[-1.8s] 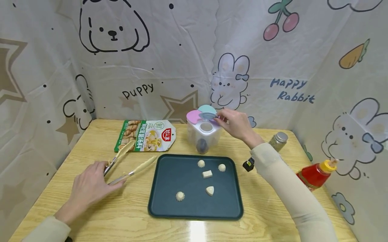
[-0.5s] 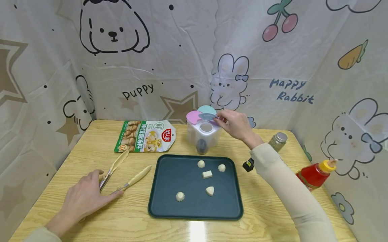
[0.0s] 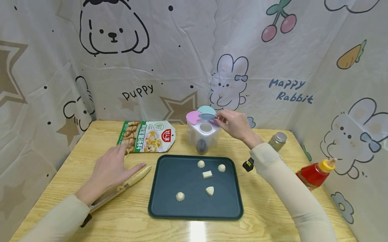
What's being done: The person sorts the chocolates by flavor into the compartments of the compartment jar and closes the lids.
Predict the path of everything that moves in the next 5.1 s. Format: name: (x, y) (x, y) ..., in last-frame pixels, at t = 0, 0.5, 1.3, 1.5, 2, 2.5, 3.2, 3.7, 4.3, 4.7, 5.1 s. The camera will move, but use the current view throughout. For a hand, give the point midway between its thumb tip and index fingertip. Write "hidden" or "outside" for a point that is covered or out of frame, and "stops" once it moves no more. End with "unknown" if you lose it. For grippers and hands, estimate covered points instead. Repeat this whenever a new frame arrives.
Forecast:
left hand: (138, 155) (174, 139) (203, 117) (202, 120) (203, 128) (203, 132) (203, 133) (212, 132) (206, 131) (200, 128) (194, 124)
right hand: (214, 121) (214, 121) (214, 121) (213, 122) (211, 128) (210, 132) (210, 133) (214, 118) (216, 121) (214, 127) (209, 132)

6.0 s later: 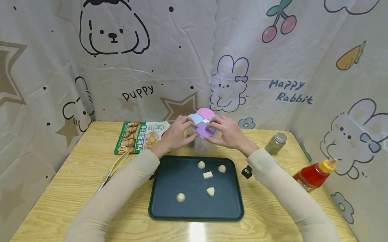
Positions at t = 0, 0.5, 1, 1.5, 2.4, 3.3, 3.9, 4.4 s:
metal tongs with cream tips: (106, 182) (106, 182) (106, 182) (106, 182) (106, 182) (114, 186) (135, 175) (148, 191)
left hand: (197, 131) (196, 131) (196, 131) (189, 135) (123, 171) (120, 179) (139, 169) (153, 186)
right hand: (205, 134) (207, 130) (214, 125) (215, 122) stops

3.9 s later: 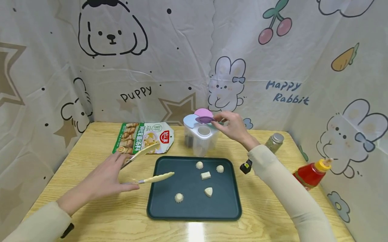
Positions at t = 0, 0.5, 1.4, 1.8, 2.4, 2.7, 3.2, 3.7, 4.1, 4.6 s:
metal tongs with cream tips: (132, 172) (145, 188) (148, 193) (155, 169) (168, 139) (171, 134) (171, 134) (166, 154) (173, 177) (177, 187)
round ridged white chocolate: (179, 198) (179, 198) (180, 195) (190, 168) (202, 134) (204, 129) (198, 152) stops
left hand: (137, 169) (152, 186) (153, 192) (161, 169) (172, 140) (176, 135) (177, 134) (172, 154) (178, 177) (183, 187)

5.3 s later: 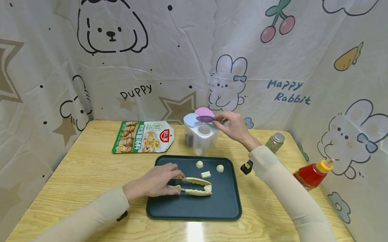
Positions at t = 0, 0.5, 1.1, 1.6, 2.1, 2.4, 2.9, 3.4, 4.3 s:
metal tongs with cream tips: (178, 186) (170, 165) (170, 136) (172, 132) (172, 134) (168, 145) (171, 165) (175, 172) (177, 174)
triangular white chocolate: (207, 188) (202, 166) (203, 130) (204, 127) hidden hidden hidden hidden hidden
left hand: (183, 184) (175, 166) (174, 137) (177, 132) (176, 135) (172, 146) (176, 165) (180, 171) (183, 174)

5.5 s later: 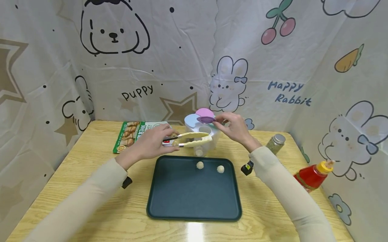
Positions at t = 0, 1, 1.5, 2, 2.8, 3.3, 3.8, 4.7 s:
metal tongs with cream tips: (175, 141) (174, 132) (166, 144) (167, 162) (172, 165) (173, 164) (171, 145) (162, 155)
round ridged white chocolate: (200, 165) (200, 165) (200, 165) (200, 165) (200, 166) (202, 164) (204, 142) (183, 170)
left hand: (179, 143) (179, 132) (170, 145) (174, 162) (178, 165) (178, 163) (176, 146) (167, 155)

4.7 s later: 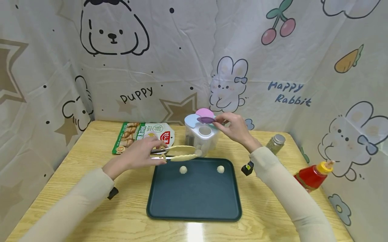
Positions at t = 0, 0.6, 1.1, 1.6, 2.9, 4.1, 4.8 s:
metal tongs with cream tips: (162, 154) (154, 170) (155, 168) (168, 142) (176, 153) (194, 167) (176, 154)
round ridged white chocolate: (183, 169) (183, 169) (185, 168) (201, 141) hidden hidden hidden
round ridged white chocolate: (221, 169) (221, 169) (221, 169) (221, 169) (221, 169) (220, 169) (208, 153)
left hand: (167, 155) (161, 170) (163, 168) (172, 144) (182, 153) (198, 167) (181, 155)

